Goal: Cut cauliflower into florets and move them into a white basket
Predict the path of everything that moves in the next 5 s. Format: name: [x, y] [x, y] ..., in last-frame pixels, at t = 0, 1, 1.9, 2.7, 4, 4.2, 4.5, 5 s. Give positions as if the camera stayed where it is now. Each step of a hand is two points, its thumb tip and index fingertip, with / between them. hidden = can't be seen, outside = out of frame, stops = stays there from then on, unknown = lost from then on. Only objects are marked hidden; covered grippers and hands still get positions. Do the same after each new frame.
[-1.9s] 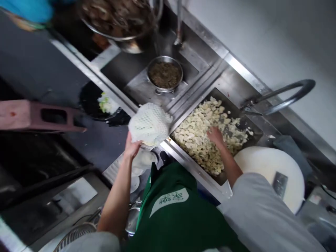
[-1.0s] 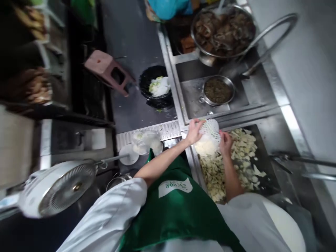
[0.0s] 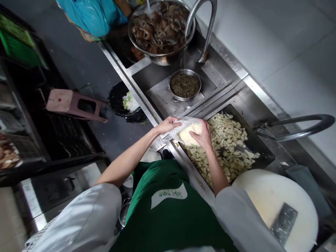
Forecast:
cauliflower head with green stalks: [190, 133] [174, 135] [181, 143] [189, 135] [271, 224] [269, 225] [273, 227] [274, 224]
white foam net sleeve: [177, 127] [196, 129] [188, 135] [130, 103] stops
steel cleaver: [284, 223] [284, 223] [284, 223] [284, 223] [281, 242] [284, 244] outside [321, 231]
left hand: [181, 124]/[179, 126] [170, 123]/[171, 118] [155, 120]/[153, 120] [125, 86]/[126, 84] [270, 222]/[277, 216] [267, 223]/[269, 214] [280, 229]/[273, 213] [279, 228]/[275, 215]
right hand: [191, 133]/[199, 120] [176, 144]/[189, 135] [178, 141]/[188, 135] [187, 149]/[205, 147] [249, 242]/[258, 235] [257, 248]/[267, 239] outside [278, 232]/[271, 221]

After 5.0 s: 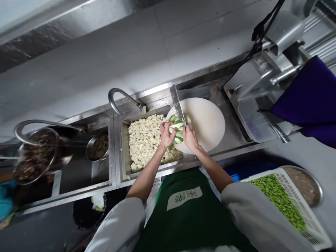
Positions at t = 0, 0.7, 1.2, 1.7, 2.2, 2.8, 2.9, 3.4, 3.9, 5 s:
cauliflower head with green stalks: [177, 130] [176, 132] [178, 136] [176, 135] [177, 135] [181, 139] [181, 140] [181, 141] [183, 140] [178, 138]
steel cleaver: [178, 106] [208, 105] [190, 104] [180, 112] [184, 109] [197, 107] [194, 111] [189, 118] [182, 122] [180, 119]
left hand: [177, 128]/[174, 126] [171, 131]/[168, 125] [170, 134]/[169, 128] [169, 131]/[168, 127] [171, 132]/[168, 125] [172, 142]/[174, 133] [172, 143]/[174, 135] [173, 144]/[175, 134] [181, 145]/[182, 134] [180, 142]/[172, 135]
right hand: [183, 129]/[182, 129] [197, 128]/[196, 131] [191, 131]/[191, 133] [185, 134]/[184, 134] [189, 126]/[190, 128] [194, 132]/[193, 135] [193, 135]/[192, 138] [194, 140]/[194, 142] [187, 139]/[186, 141] [190, 143]/[190, 144]

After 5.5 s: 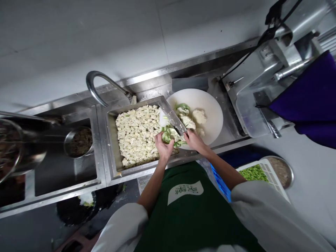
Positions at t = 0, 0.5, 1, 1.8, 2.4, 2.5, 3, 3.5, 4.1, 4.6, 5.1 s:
cauliflower head with green stalks: [172, 136] [168, 136] [167, 137] [164, 136] [110, 200] [98, 204] [18, 229] [51, 214] [84, 199] stops
steel cleaver: [172, 115] [164, 110] [159, 117] [165, 116] [176, 108] [173, 111] [173, 130] [186, 124] [177, 129] [184, 128] [178, 132]
cauliflower piece: hidden hidden hidden hidden hidden hidden hidden [141, 114] [148, 132] [173, 129] [169, 135]
left hand: [171, 139]/[164, 133] [162, 138]/[157, 133] [160, 138]/[155, 132] [164, 143]/[157, 141] [108, 201]/[110, 197] unknown
right hand: [184, 134]/[185, 135] [179, 130]/[181, 131] [173, 129]/[176, 130] [176, 138]/[177, 139] [181, 130]/[184, 131] [181, 134]/[185, 135] [183, 146]/[185, 147] [190, 141]/[193, 143] [190, 144]/[190, 143] [197, 146]/[198, 147] [195, 148]/[192, 145]

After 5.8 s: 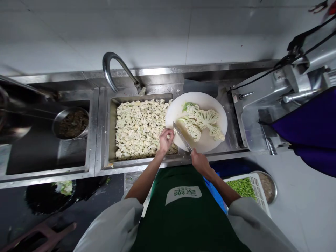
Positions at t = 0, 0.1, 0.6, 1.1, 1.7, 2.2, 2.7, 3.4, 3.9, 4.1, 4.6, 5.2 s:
steel cleaver: [183, 137] [184, 138] [198, 144] [195, 140] [206, 144] [213, 149] [207, 142] [193, 134] [197, 134] [189, 133] [188, 135] [218, 142]
cauliflower piece: hidden hidden [185, 120] [185, 129] [183, 131] [158, 132] hidden hidden hidden hidden hidden hidden
cauliflower piece: [194, 132] [194, 132] [194, 132] [194, 132] [194, 132] [194, 132] [192, 133] [189, 138] [185, 138] [184, 138] [181, 137] hidden
left hand: [172, 133]/[173, 133] [171, 130]/[172, 131] [185, 124]/[187, 123] [183, 132]/[184, 133] [186, 135]/[187, 126] [164, 131]/[163, 126] [186, 137]/[188, 136] [189, 141]/[190, 137] [181, 140]/[182, 137] [182, 140]/[183, 139] [182, 140]/[183, 140] [199, 139]/[200, 133]
right hand: [194, 154]/[193, 154] [196, 155]/[196, 156] [209, 163]/[209, 164] [204, 162]/[204, 164] [212, 165]/[212, 167] [218, 170]/[218, 174] [212, 163]/[212, 166] [198, 154]/[198, 154] [202, 153]/[202, 155] [196, 155]/[197, 156] [195, 156]/[196, 157] [219, 167]/[219, 168]

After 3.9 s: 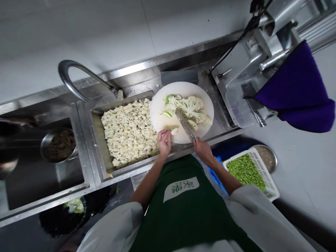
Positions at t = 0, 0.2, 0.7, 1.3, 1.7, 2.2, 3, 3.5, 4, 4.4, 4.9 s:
steel cleaver: [185, 125] [177, 125] [176, 127] [207, 127] [204, 138] [193, 138] [210, 135] [215, 137] [194, 140] [174, 136] [184, 122]
cauliflower piece: [193, 124] [193, 124] [193, 124] [191, 126] [189, 127] [183, 128] [187, 128] [185, 128] hidden hidden hidden
cauliflower piece: hidden hidden hidden hidden hidden hidden [175, 103] [175, 103] [175, 103] [170, 96] [169, 127]
left hand: [169, 134]/[171, 132] [171, 134]/[172, 133] [171, 134]/[173, 134] [188, 129]/[188, 123] [185, 131]/[185, 131] [185, 132]/[184, 131] [190, 134]/[184, 123] [185, 129]/[183, 126] [152, 112]/[152, 112] [170, 97]/[167, 95] [169, 133]/[169, 128]
right hand: [194, 142]/[195, 144] [188, 145]/[190, 146] [187, 146]/[189, 147] [213, 150]/[213, 151] [212, 159]/[212, 162] [202, 155]/[202, 156] [218, 156]/[218, 158] [219, 158]/[218, 161] [209, 155]/[210, 158] [189, 147]/[191, 148] [193, 139]/[195, 141]

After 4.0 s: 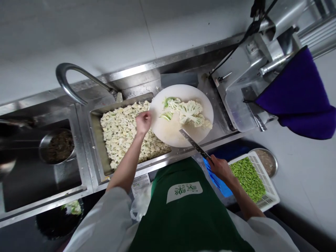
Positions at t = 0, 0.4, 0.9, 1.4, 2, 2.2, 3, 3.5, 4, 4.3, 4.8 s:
steel cleaver: [194, 144] [173, 139] [183, 126] [162, 119] [169, 119] [167, 116] [181, 107] [178, 114] [190, 103] [214, 102] [233, 119]
cauliflower piece: [174, 105] [170, 99] [167, 131] [163, 130] [162, 131] [164, 134] hidden hidden hidden hidden hidden
left hand: [152, 115]/[152, 114] [170, 100]/[167, 98] [168, 136]/[168, 131] [165, 134]/[166, 133] [163, 131]/[162, 130] [162, 134]/[162, 134] [171, 128]/[172, 124] [176, 130]/[177, 131] [181, 134]/[180, 127] [171, 136]/[174, 131] [190, 113]/[192, 106]
right hand: [208, 160]/[209, 162] [188, 151]/[190, 152] [192, 143]/[194, 145] [175, 140]/[175, 139] [178, 133]/[179, 134] [178, 135]/[180, 136] [188, 130]/[190, 130] [184, 135]/[185, 135] [192, 128]/[193, 128] [209, 130]/[209, 132] [225, 140]/[224, 144]

